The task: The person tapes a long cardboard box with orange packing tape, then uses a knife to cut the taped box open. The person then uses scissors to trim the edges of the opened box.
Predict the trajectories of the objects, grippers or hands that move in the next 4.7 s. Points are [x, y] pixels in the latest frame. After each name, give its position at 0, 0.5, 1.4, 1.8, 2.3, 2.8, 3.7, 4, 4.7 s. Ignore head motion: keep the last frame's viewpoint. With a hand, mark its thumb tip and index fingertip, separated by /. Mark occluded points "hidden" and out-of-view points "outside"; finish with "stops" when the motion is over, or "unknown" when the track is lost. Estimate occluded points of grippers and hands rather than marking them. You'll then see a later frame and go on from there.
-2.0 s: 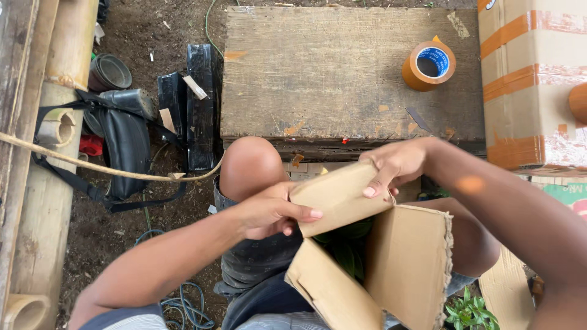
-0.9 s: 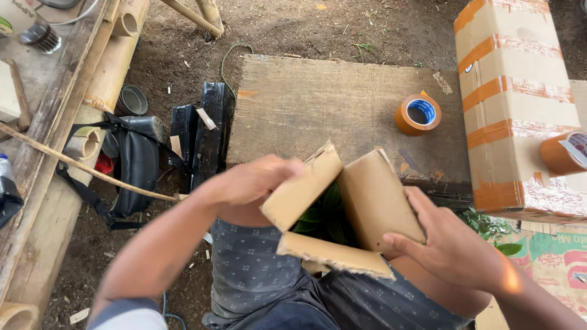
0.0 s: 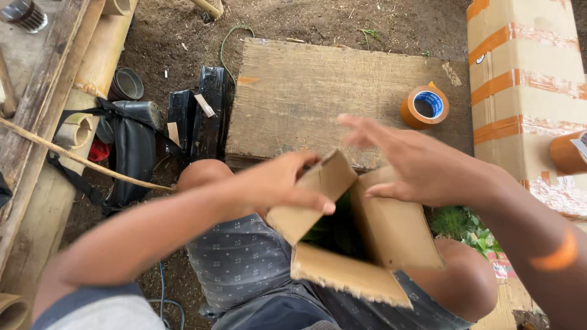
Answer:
long triangular cardboard box: [344, 229] [331, 265] [343, 282] [334, 212] [351, 206] [364, 229] [347, 190] [333, 179] [335, 195]
left hand: [320, 210]/[322, 176] [311, 283]/[310, 252] [317, 257]/[323, 222] [303, 168]/[267, 115] [336, 177]/[318, 172] [355, 202]/[355, 202] [348, 161]/[347, 144] [318, 143]/[319, 134] [321, 164]/[321, 157]
right hand: [371, 194]/[348, 132] [333, 246]/[323, 228] [359, 248]/[318, 231] [378, 170]/[387, 117] [391, 188]/[387, 157] [370, 230]/[419, 234] [360, 135]/[362, 138] [349, 144]/[346, 129] [334, 156]/[337, 152]

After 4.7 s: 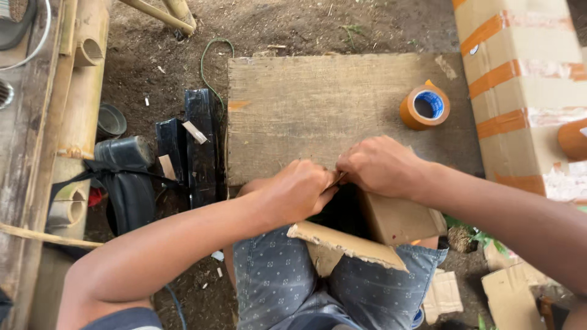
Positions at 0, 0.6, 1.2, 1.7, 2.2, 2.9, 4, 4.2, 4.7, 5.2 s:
long triangular cardboard box: [353, 220] [359, 236] [359, 240] [343, 232] [324, 225] [349, 216] [347, 223] [345, 220] [335, 211] [325, 194]
left hand: [334, 191]/[332, 183] [335, 212]/[308, 223] [330, 222]/[314, 239] [321, 213]/[332, 178] [307, 209]/[281, 200] [290, 211]/[284, 193] [328, 282]/[329, 268] [305, 253]/[310, 223] [351, 266]/[332, 240] [341, 249]/[321, 225]
right hand: [345, 178]/[347, 172] [352, 193]/[366, 157] [352, 175]/[345, 180] [350, 213]/[369, 202] [370, 180]/[368, 182] [340, 130]/[337, 141] [422, 176]/[413, 153] [419, 174]/[406, 164] [425, 226]/[403, 195] [380, 236]/[370, 224]

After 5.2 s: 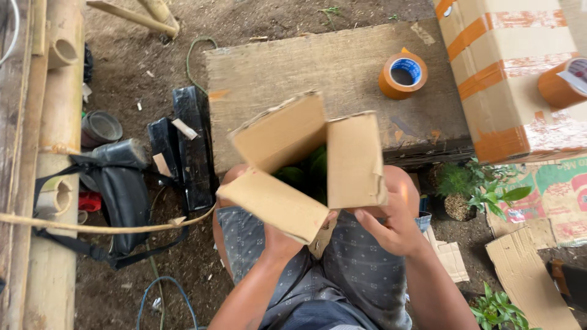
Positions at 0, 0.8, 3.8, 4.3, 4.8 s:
long triangular cardboard box: [307, 170] [256, 173] [259, 190] stops
orange-handled scissors: hidden hidden hidden [416, 288] [583, 173]
left hand: [326, 221]/[305, 199] [272, 214]/[266, 200] unknown
right hand: [365, 206]/[355, 196] [426, 243]/[433, 240] [454, 154]/[447, 138] [535, 269]/[499, 247] outside/[525, 180]

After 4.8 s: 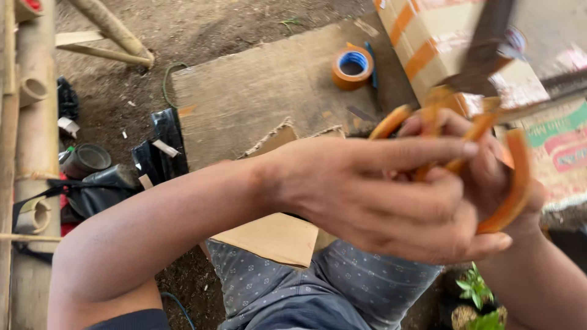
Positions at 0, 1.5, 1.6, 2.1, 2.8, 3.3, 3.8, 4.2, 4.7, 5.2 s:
long triangular cardboard box: [280, 225] [301, 188] [301, 192] [303, 203] [299, 204] [295, 212] [297, 215] [299, 224] [288, 225] [291, 225]
orange-handled scissors: [463, 115] [377, 130] [391, 154] [371, 201] [365, 198] [357, 208] [349, 201] [343, 205] [335, 203] [346, 203]
left hand: [418, 199]/[495, 233] [267, 144]/[284, 143] [266, 149]/[276, 154] [258, 155]/[246, 179] [250, 155]/[252, 174] [245, 166]/[258, 170] [241, 172]/[261, 166] [243, 175]/[253, 197] [246, 181]/[262, 183] [255, 181]/[273, 179]
right hand: [527, 182]/[434, 135] [356, 157]/[360, 139] [381, 171]/[378, 159] [366, 228]/[366, 198] [360, 220]/[365, 188] [350, 225]/[361, 208] [345, 228]/[355, 214] [340, 231]/[355, 215] [333, 226]/[348, 212] [353, 216]/[356, 203]

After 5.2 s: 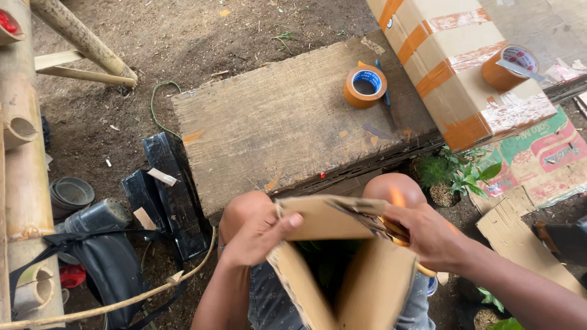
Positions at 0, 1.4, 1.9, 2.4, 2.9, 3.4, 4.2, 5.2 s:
long triangular cardboard box: [338, 261] [353, 237] [331, 235] [362, 223] [386, 246] [395, 258] [405, 260] [407, 269]
orange-handled scissors: [383, 229] [381, 187] [390, 143] [402, 134] [480, 169] [507, 192] [479, 216] [467, 221]
left hand: [299, 218]/[313, 213] [304, 179]/[317, 201] [295, 261]/[267, 181] [297, 216]/[313, 173] [325, 238]/[350, 200] [335, 241]/[361, 208] [346, 247]/[366, 236] [349, 262]/[370, 248]
right hand: [392, 242]/[395, 228] [367, 201]/[387, 202] [380, 163]/[387, 175] [399, 177]/[408, 109] [503, 202]/[509, 148] [544, 224]/[544, 180] [508, 243]/[527, 210] [471, 240]/[500, 210]

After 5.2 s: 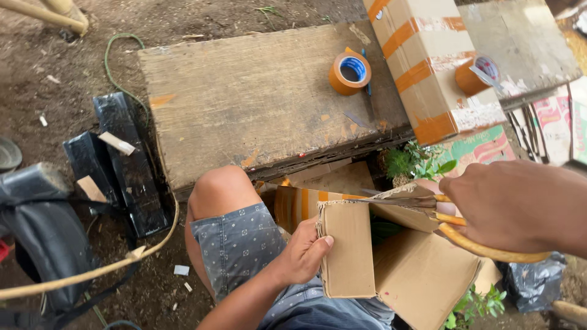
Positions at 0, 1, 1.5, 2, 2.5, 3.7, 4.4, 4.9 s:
long triangular cardboard box: [381, 248] [339, 210] [314, 220] [315, 245] [318, 248] [318, 189] [328, 174] [382, 168]
orange-handled scissors: [436, 206] [434, 121] [316, 137] [311, 165] [318, 171] [359, 140] [433, 148] [508, 181]
left hand: [327, 240]/[346, 228] [282, 210]/[293, 159] [273, 212]/[295, 164] [285, 220]/[309, 181] outside/[246, 215] [320, 217]/[302, 187] [331, 202]/[260, 158] [391, 191]/[382, 131]
right hand: [438, 223]/[462, 198] [423, 146]/[447, 147] [316, 165]/[303, 161] [320, 222]/[299, 185] [310, 222]/[307, 181] [341, 180]/[338, 150] [397, 193]/[399, 167] [490, 211]/[516, 187]

